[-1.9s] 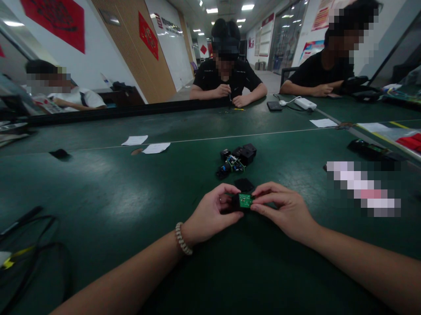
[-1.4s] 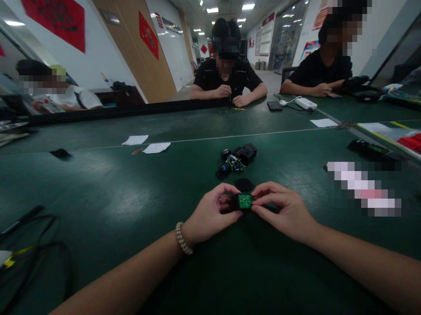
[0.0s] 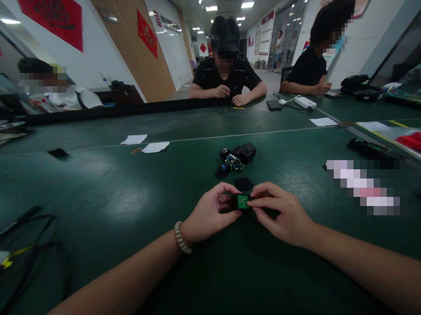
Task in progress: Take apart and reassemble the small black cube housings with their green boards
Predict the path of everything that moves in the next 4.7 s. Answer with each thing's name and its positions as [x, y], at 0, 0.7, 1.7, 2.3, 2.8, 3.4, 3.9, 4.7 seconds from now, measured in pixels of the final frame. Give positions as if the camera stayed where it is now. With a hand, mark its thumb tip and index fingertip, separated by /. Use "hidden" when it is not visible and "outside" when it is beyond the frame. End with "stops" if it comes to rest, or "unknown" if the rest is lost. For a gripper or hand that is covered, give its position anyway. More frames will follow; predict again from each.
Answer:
black cube housing with green board: [241, 202] [241, 201] [234, 192] [238, 195] [241, 200] [243, 196] [242, 203] [245, 196]
left hand: [243, 217]/[240, 196] [242, 215]/[239, 193] [237, 199]/[228, 190] [241, 203]/[232, 194] [241, 202]/[238, 191] [244, 209]/[237, 192] [241, 206]/[238, 193] [243, 213]/[239, 194]
right hand: [257, 209]/[245, 207] [256, 209]/[244, 205] [257, 200]/[250, 196] [255, 206]/[245, 187] [252, 210]/[248, 196] [256, 207]/[247, 204] [257, 211]/[246, 198] [254, 210]/[252, 190]

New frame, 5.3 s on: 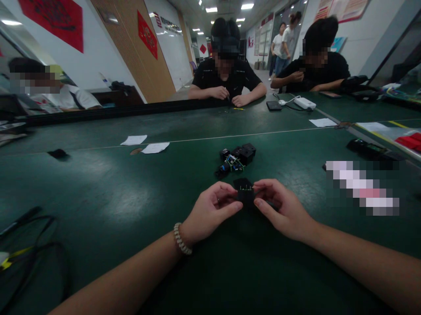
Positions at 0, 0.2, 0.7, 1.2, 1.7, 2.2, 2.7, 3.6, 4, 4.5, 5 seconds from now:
black cube housing with green board: [245, 196] [245, 195] [245, 197] [237, 192] [231, 187] [231, 187] [234, 191] [236, 192] stops
flat black housing lid: [243, 182] [243, 182] [243, 182] [243, 182] [245, 184] [248, 186] [251, 201] [256, 187] [256, 183] stops
left hand: [242, 207]/[236, 196] [241, 205]/[239, 197] [245, 215]/[241, 194] [237, 203]/[234, 186] [232, 194]/[226, 181] [233, 196]/[227, 181] [236, 200]/[230, 184] [236, 202]/[232, 186] stops
right hand: [256, 202]/[253, 189] [257, 201]/[254, 187] [255, 206]/[252, 187] [258, 205]/[249, 193] [252, 213]/[241, 196] [255, 211]/[243, 196] [255, 209]/[244, 201] [261, 191]/[257, 182] [260, 185]/[258, 180] [261, 183]/[262, 179] [260, 187]/[263, 185]

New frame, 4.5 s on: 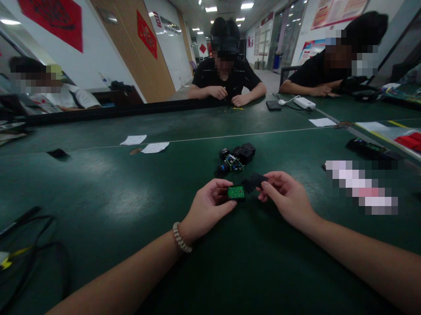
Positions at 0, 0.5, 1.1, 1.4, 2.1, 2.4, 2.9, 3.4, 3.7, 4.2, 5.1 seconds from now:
flat black housing lid: [257, 181] [254, 182] [254, 183] [255, 183] [251, 184] [251, 183] [254, 183] [254, 183] [254, 183] [259, 187] [254, 192]
right hand: [260, 183]/[261, 179] [259, 186]/[262, 184] [257, 189]/[260, 178] [258, 189]/[260, 188] [255, 195]/[256, 185] [255, 195]/[258, 185] [255, 194]/[263, 185] [256, 194]/[263, 185] [256, 193]/[261, 183] [258, 192]/[258, 189] [257, 194]/[256, 191]

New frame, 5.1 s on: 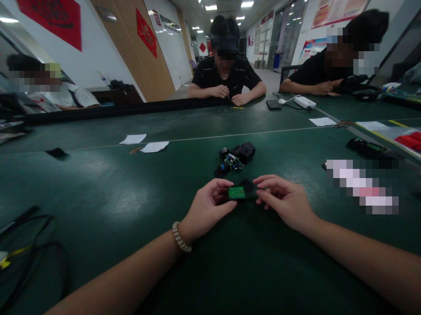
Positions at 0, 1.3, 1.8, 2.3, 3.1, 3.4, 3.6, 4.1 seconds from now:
left hand: [238, 205]/[234, 187] [237, 203]/[233, 187] [239, 203]/[229, 188] [243, 216]/[240, 186] stops
right hand: [257, 194]/[257, 190] [258, 191]/[257, 178] [258, 190]/[257, 188] [254, 206]/[252, 191] [254, 203]/[262, 193] [257, 194]/[260, 192] [258, 190]/[258, 194] [254, 199]/[254, 189]

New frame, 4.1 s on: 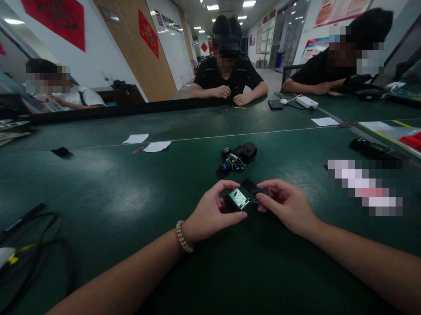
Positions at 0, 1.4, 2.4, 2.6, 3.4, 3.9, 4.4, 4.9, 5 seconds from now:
flat black housing lid: [261, 193] [256, 193] [258, 190] [255, 189] [254, 188] [252, 189] [249, 195] stops
flat black housing lid: [249, 185] [249, 185] [247, 182] [243, 176] stops
right hand: [256, 198]/[256, 189] [259, 193]/[257, 188] [260, 201]/[252, 181] [261, 196]/[253, 182] [259, 193]/[260, 186] [260, 194]/[258, 190] [257, 206]/[256, 205] [254, 206]/[251, 200] [254, 206]/[251, 200]

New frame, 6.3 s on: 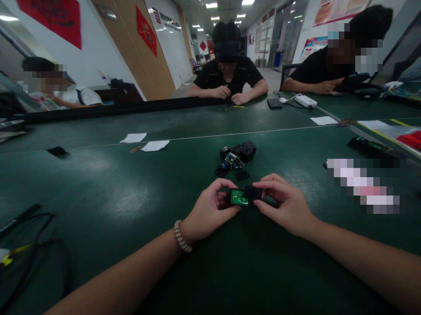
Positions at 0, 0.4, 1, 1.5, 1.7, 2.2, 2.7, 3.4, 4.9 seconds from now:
flat black housing lid: [253, 192] [252, 193] [251, 193] [249, 196] [248, 197] [246, 199] stops
right hand: [257, 202]/[251, 188] [256, 203]/[250, 188] [256, 202]/[250, 188] [255, 205]/[247, 190] [255, 207]/[246, 191] [254, 208]/[244, 194] stops

